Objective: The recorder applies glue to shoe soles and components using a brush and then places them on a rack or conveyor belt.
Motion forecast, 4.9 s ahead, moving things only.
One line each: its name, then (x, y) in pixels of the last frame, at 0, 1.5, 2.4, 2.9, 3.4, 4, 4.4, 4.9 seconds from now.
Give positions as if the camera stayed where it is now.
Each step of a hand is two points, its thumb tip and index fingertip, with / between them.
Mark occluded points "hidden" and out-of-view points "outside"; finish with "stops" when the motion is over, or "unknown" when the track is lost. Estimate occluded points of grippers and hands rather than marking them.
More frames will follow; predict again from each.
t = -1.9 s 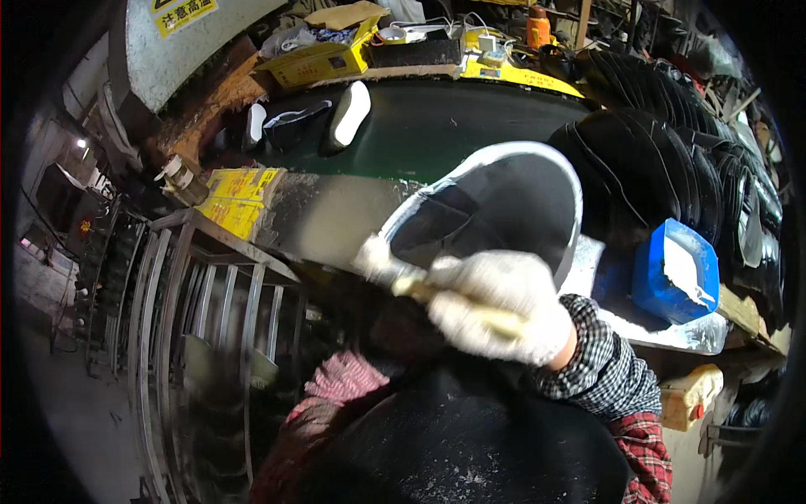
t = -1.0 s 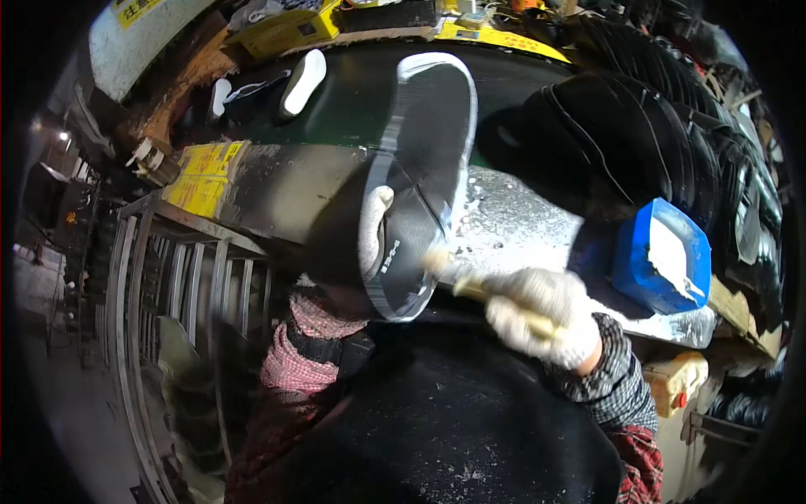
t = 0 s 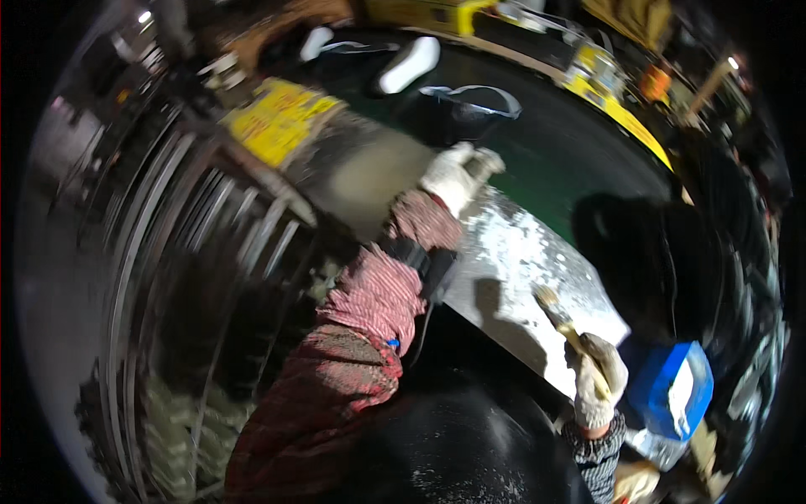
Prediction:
wooden glue brush: (569, 334) (681, 404) (529, 278) (454, 386) (539, 294) (591, 340) (637, 410) (773, 273)
shoe last with white insole: hidden (493, 304) (452, 299) (451, 303) (445, 304) (447, 161) (475, 73) (475, 73)
stack of black shoe uppers: (630, 258) (630, 258) (630, 258) (630, 258) (630, 258) (630, 258) (630, 258) (660, 251)
left hand: (460, 144)/(475, 144) (405, 294)/(453, 306) (409, 307)/(436, 307) (408, 300)/(449, 324) (413, 321)/(431, 324) (397, 184)/(420, 196) (616, 191)/(606, 187) (649, 199)/(663, 220)
right hand: (577, 356)/(585, 338) (700, 396)/(693, 402) (554, 289)/(543, 282) (486, 386)/(479, 372) (558, 301)/(552, 290) (588, 364)/(601, 349) (633, 430)/(646, 418) (751, 287)/(759, 277)

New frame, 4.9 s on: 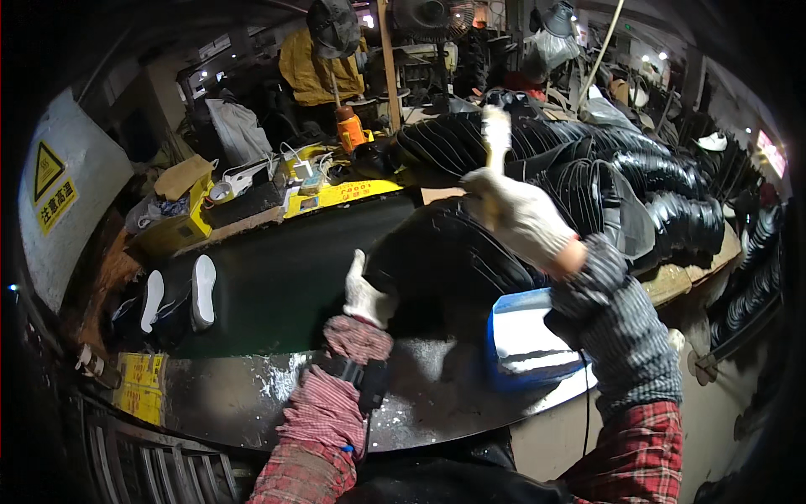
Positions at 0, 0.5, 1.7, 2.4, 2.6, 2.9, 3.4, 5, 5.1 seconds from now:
wooden glue brush: (495, 164) (377, 216) (478, 409) (584, 390) (406, 382) (371, 372) outside (424, 405) (425, 402)
stack of black shoe uppers: (435, 262) (376, 300) (177, 379) (186, 390) stops
black shoe upper: hidden hidden hidden (284, 397) (315, 402) (290, 410) (312, 381) (231, 293) (231, 293)
left hand: (371, 252)/(400, 249) (300, 297)/(350, 279) (115, 369)/(112, 362) (297, 424)/(305, 414) (318, 429)/(328, 429) (291, 434)/(299, 433) (292, 416)/(302, 419) (259, 333)/(262, 329) (237, 349)/(247, 340)
right hand: (486, 207)/(483, 190) (366, 253)/(369, 247) (488, 416)/(491, 398) (599, 384)/(598, 381) (427, 406)/(424, 382) (384, 369)/(380, 363) outside/(265, 499) (437, 412)/(441, 403) (437, 411)/(441, 399)

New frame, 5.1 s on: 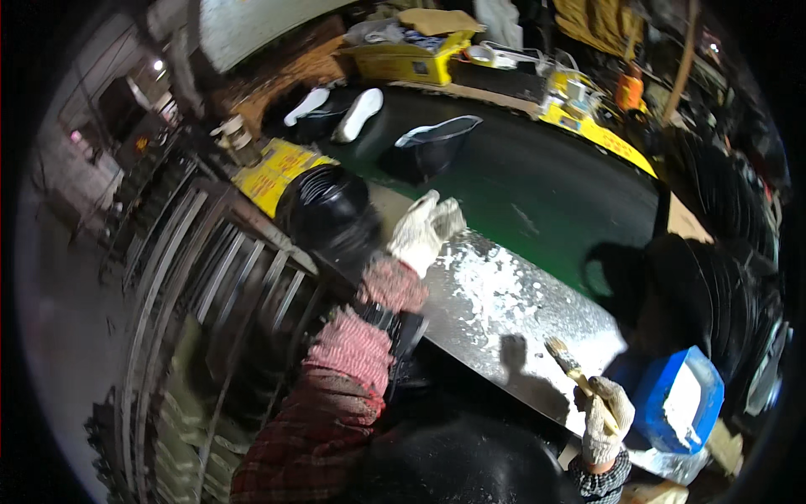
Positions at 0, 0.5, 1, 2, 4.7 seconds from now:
wooden glue brush: (579, 379) (474, 360) (508, 372) (697, 432) (486, 351)
shoe last with white insole: hidden (179, 363) (189, 335) (418, 352) (453, 150)
left hand: (422, 200)/(435, 198) (196, 388)/(186, 383) (188, 362)/(188, 348) (355, 349)/(401, 375) (375, 240)/(392, 233)
right hand: (587, 396)/(590, 385) (492, 365)/(494, 356) (524, 379)/(524, 368) (713, 436)/(708, 431) (501, 373)/(503, 356)

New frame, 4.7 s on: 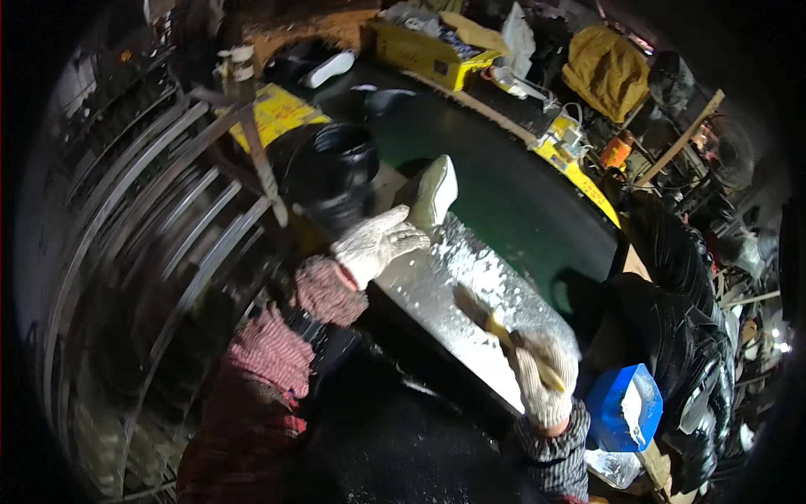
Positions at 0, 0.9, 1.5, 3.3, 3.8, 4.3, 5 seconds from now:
wooden glue brush: (504, 334) (668, 409) (622, 408) (535, 391) (538, 371) (541, 370) (469, 333)
black shoe upper: hidden (306, 136) (449, 304) (458, 269) (424, 260) (444, 137) (444, 137)
left hand: (396, 211)/(409, 210) (329, 183)/(335, 174) (463, 329)/(461, 343) (464, 307)/(468, 301) (459, 282)/(473, 261) (453, 198)/(457, 190) (118, 336)/(100, 337)
right hand: (514, 355)/(520, 340) (673, 411)/(672, 407) (626, 430)/(625, 420) (570, 393)/(566, 386) (557, 382)/(549, 387) (561, 377)/(553, 375) (498, 336)/(493, 332)

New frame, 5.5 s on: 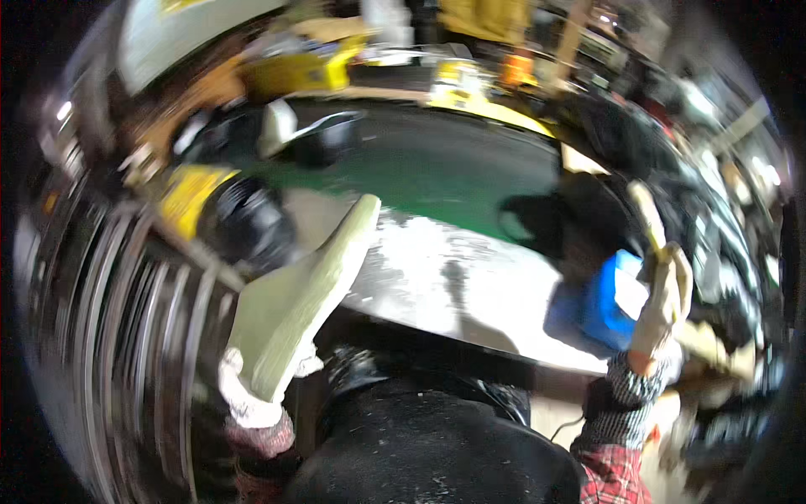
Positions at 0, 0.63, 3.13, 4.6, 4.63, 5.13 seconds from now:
wooden glue brush: (655, 233) (647, 315) (425, 293) (662, 340) (656, 338) (511, 286)
shoe last with white insole: (302, 300) (431, 323) (367, 124) stops
black shoe upper: hidden hidden hidden (366, 251) (372, 256) (375, 270)
left hand: (222, 351)/(270, 322) (338, 336)/(395, 353) (314, 237)/(333, 237) (355, 271)/(351, 292) (364, 279)/(355, 305) (361, 294)/(365, 309)
right hand: (663, 271)/(659, 253) (675, 318)/(666, 312) (445, 314)/(434, 292) (673, 341)/(669, 342) (674, 349)/(668, 350) (537, 282)/(524, 281)

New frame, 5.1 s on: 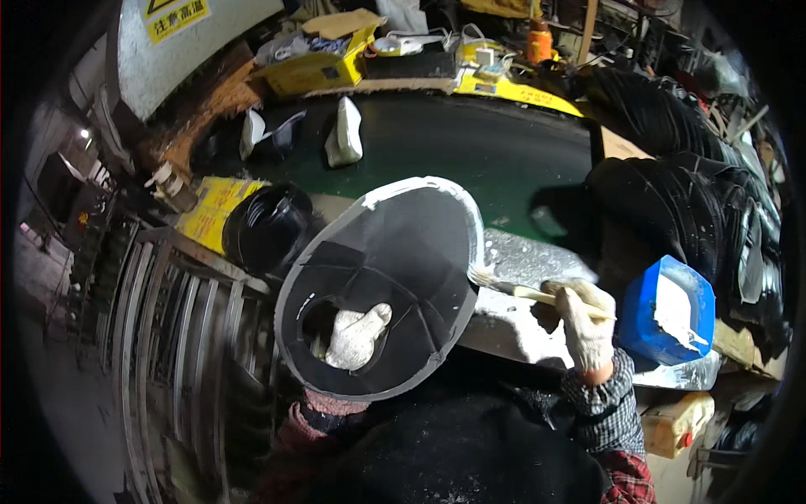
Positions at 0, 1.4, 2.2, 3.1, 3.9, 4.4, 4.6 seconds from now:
wooden glue brush: (531, 294) (515, 361) (499, 333) (627, 232) (538, 312) (456, 298) (420, 297)
black shoe upper: (379, 289) (417, 266) (326, 162) stops
shoe last with white insole: hidden hidden hidden (262, 337) (396, 331) stops
left hand: (375, 307)/(379, 322) (399, 289)/(406, 258) (258, 339)/(255, 325) (235, 393)/(270, 348) (351, 350)/(396, 358) (354, 352)/(394, 357) (358, 350)/(398, 352)
right hand: (560, 289)/(547, 286) (544, 370)/(538, 357) (520, 338)/(518, 326) (651, 259)/(648, 241) (567, 317)/(563, 312) (464, 291)/(468, 296) (427, 295)/(432, 300)

